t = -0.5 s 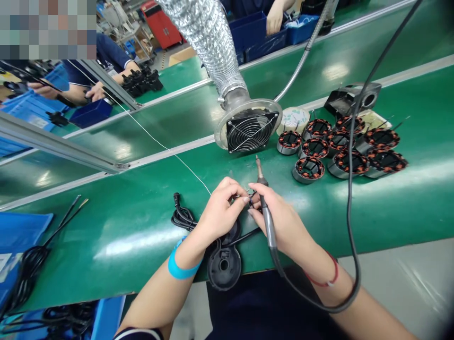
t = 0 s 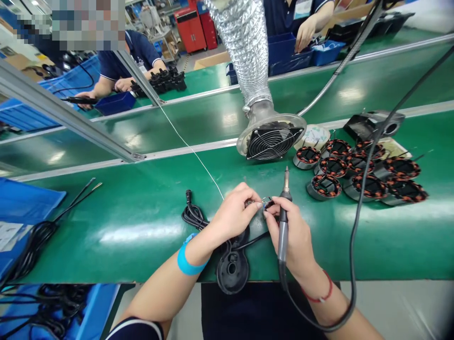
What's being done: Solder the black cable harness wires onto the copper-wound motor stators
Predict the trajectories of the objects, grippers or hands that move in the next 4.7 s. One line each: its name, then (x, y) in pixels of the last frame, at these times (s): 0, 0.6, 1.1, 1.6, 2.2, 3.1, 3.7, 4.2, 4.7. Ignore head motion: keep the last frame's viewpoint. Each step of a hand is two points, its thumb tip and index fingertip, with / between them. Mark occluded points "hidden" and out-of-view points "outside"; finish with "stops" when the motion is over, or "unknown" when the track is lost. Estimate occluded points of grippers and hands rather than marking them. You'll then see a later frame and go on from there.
soldering iron: (284, 223) (285, 224) (298, 223) (291, 216) (304, 223) (298, 224) (294, 228) stops
copper-wound motor stator: (270, 207) (271, 210) (273, 215) (272, 216) (282, 236) (283, 242) (278, 240) (275, 236) (273, 235)
black cable harness with round cap: (226, 234) (223, 238) (225, 238) (225, 239) (230, 244) (233, 239) (229, 242) stops
thin silver solder wire: (193, 151) (191, 152) (189, 150) (188, 154) (181, 149) (193, 146) (192, 151) (189, 155) (190, 155)
left hand: (261, 203)/(261, 208) (261, 204)/(261, 209) (261, 206)/(264, 208) (261, 206)/(261, 207) (271, 210)/(262, 218) (272, 211)/(260, 221) (269, 210)/(259, 219) stops
right hand: (269, 214)/(272, 199) (268, 214)/(275, 197) (277, 209)/(280, 194) (275, 209)/(275, 192) (278, 215)/(277, 197) (271, 220)/(274, 193) (273, 220)/(271, 197) stops

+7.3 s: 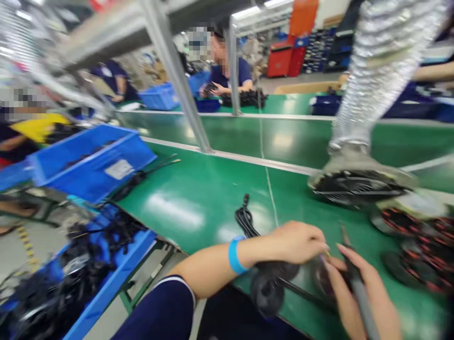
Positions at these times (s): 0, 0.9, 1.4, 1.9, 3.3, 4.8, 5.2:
soldering iron: (357, 288) (366, 294) (388, 302) (349, 272) (368, 285) (381, 307) (376, 293)
copper-wound motor stator: (323, 276) (328, 279) (329, 276) (324, 269) (334, 274) (292, 193) (292, 193)
copper-wound motor stator: (408, 267) (408, 267) (408, 267) (408, 267) (408, 267) (350, 266) (353, 269)
black cable harness with round cap: (273, 264) (303, 251) (305, 251) (300, 252) (303, 252) (309, 231) (309, 231)
thin silver solder wire: (267, 170) (276, 166) (277, 166) (272, 164) (277, 164) (281, 159) (281, 159)
left hand: (334, 252)/(325, 257) (334, 247)/(328, 255) (337, 249)/(331, 256) (328, 239)/(321, 245) (334, 247)/(328, 253) (356, 254)/(328, 251) (348, 253)/(335, 258)
right hand: (331, 265)/(338, 248) (331, 262)/(335, 242) (337, 260)/(348, 242) (331, 255)/(343, 238) (337, 259)/(353, 243) (361, 290)/(357, 269) (343, 278)/(362, 254)

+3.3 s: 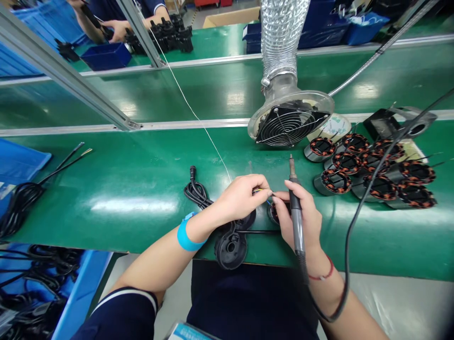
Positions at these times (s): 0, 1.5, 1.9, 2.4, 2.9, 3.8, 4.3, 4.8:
soldering iron: (296, 212) (306, 222) (303, 213) (306, 211) (306, 215) (361, 233) (357, 230) (349, 220)
copper-wound motor stator: (277, 211) (233, 152) stops
copper-wound motor stator: (333, 182) (286, 201) (288, 202) stops
black cable harness with round cap: (227, 219) (232, 191) stops
black cable harness with round cap: (231, 246) (231, 246) (231, 246) (231, 246) (231, 246) (233, 224) (239, 227) (236, 221)
thin silver solder wire: (199, 121) (197, 112) (199, 112) (200, 114) (199, 113) (187, 127) (183, 126) (218, 113)
left hand: (270, 192)/(267, 198) (287, 190)/(267, 196) (281, 192)/(274, 200) (293, 178)/(282, 187) (297, 199)/(277, 211) (282, 224)/(280, 224) (279, 193)/(279, 194) (307, 199)/(302, 197)
right hand: (274, 200)/(284, 181) (294, 216)/(290, 202) (282, 212)/(293, 187) (283, 213)/(293, 187) (284, 214)/(292, 187) (324, 217)/(346, 195) (315, 214)/(334, 188) (309, 211)/(336, 187)

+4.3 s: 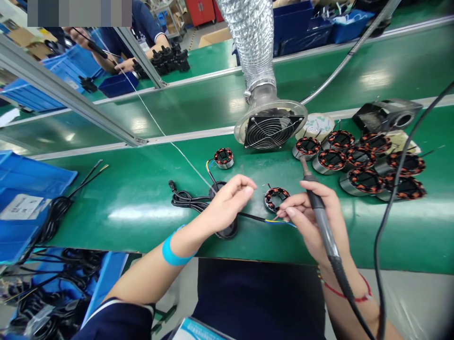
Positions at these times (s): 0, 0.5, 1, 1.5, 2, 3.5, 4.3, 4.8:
soldering iron: (321, 221) (316, 213) (312, 207) (324, 229) (314, 229) (308, 225) (289, 200) (289, 197)
black cable harness with round cap: (226, 225) (224, 221) (219, 224) (219, 215) (219, 212) (217, 207) (215, 210) (213, 211)
thin silver solder wire: (171, 143) (198, 130) (180, 134) (185, 131) (188, 134) (192, 138) (189, 137) (188, 136)
left hand: (257, 193)/(259, 193) (281, 196)/(278, 195) (270, 196)/(268, 203) (255, 187)/(258, 192) (255, 187)/(260, 193) (254, 188)/(259, 195) (255, 187)/(260, 194) (255, 184)/(253, 188)
right hand: (288, 209)/(303, 185) (284, 207)/(303, 184) (292, 193)/(300, 174) (298, 210)/(303, 199) (291, 215)/(290, 205) (290, 213)/(293, 200) (272, 196)/(278, 171) (269, 195)/(280, 170)

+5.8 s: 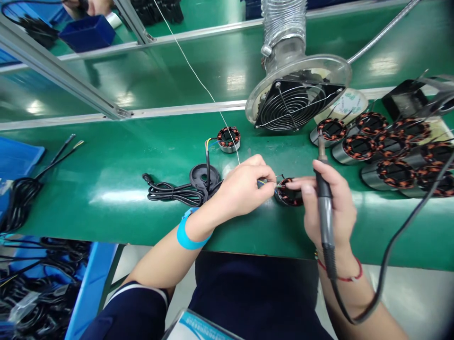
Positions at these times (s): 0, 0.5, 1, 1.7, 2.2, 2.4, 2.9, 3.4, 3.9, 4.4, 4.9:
soldering iron: (324, 203) (340, 249) (334, 249) (333, 248) (333, 237) (343, 222) (315, 207) (301, 204) (319, 206) (313, 209) (349, 230)
thin silver solder wire: (203, 87) (210, 94) (213, 100) (214, 103) (213, 104) (211, 101) (209, 98) (208, 100) (212, 91) (210, 101) (206, 106)
left hand: (271, 183)/(274, 190) (268, 182)/(271, 187) (268, 181)/(271, 187) (268, 181)/(272, 186) (267, 179)/(272, 186) (267, 180)/(273, 186) (269, 180)/(273, 186) (270, 179)/(276, 186) (282, 189)/(286, 188) (275, 192)/(278, 198) (275, 191)/(279, 195)
right hand: (301, 190)/(317, 163) (311, 229)/(318, 217) (307, 228)/(315, 215) (306, 229)/(313, 217) (306, 219)/(326, 204) (315, 206)/(341, 184) (287, 197)/(304, 168) (280, 194)/(293, 171) (287, 193)/(310, 165) (288, 201)/(296, 175) (318, 208)/(334, 185)

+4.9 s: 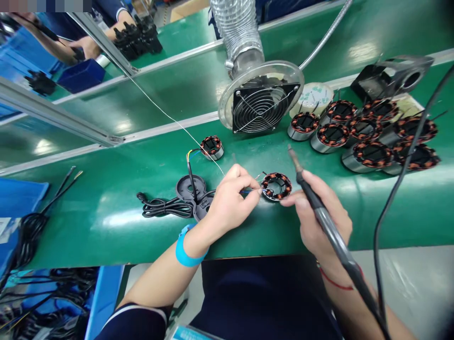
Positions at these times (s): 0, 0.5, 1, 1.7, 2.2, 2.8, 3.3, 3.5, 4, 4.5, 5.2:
soldering iron: (323, 217) (331, 245) (327, 245) (329, 248) (334, 216) (300, 186) (294, 200) (296, 193) (292, 195) (289, 205) (284, 207)
copper-wound motor stator: (276, 187) (276, 187) (276, 187) (276, 187) (276, 187) (282, 195) (272, 217) (271, 213) (269, 211) (269, 214) (267, 209)
thin silver solder wire: (177, 124) (185, 126) (187, 129) (189, 129) (189, 132) (178, 128) (186, 123) (186, 120) (175, 123) (173, 119) (171, 118)
left hand: (257, 190)/(261, 194) (256, 189)/(261, 193) (257, 190)/(263, 193) (258, 189)/(262, 192) (258, 188)/(262, 192) (257, 186)/(256, 196) (259, 188)/(258, 195) (258, 188)/(256, 196) (251, 182)/(251, 188) (254, 190)/(256, 197) (253, 186)/(255, 193)
right hand: (296, 201)/(302, 176) (301, 230)/(308, 219) (299, 231)/(305, 218) (302, 232)/(310, 219) (302, 200)/(310, 175) (273, 178)/(269, 161) (268, 196)/(261, 175) (267, 193)/(263, 170) (267, 189)/(268, 164) (265, 202)/(262, 183) (259, 200)/(261, 175)

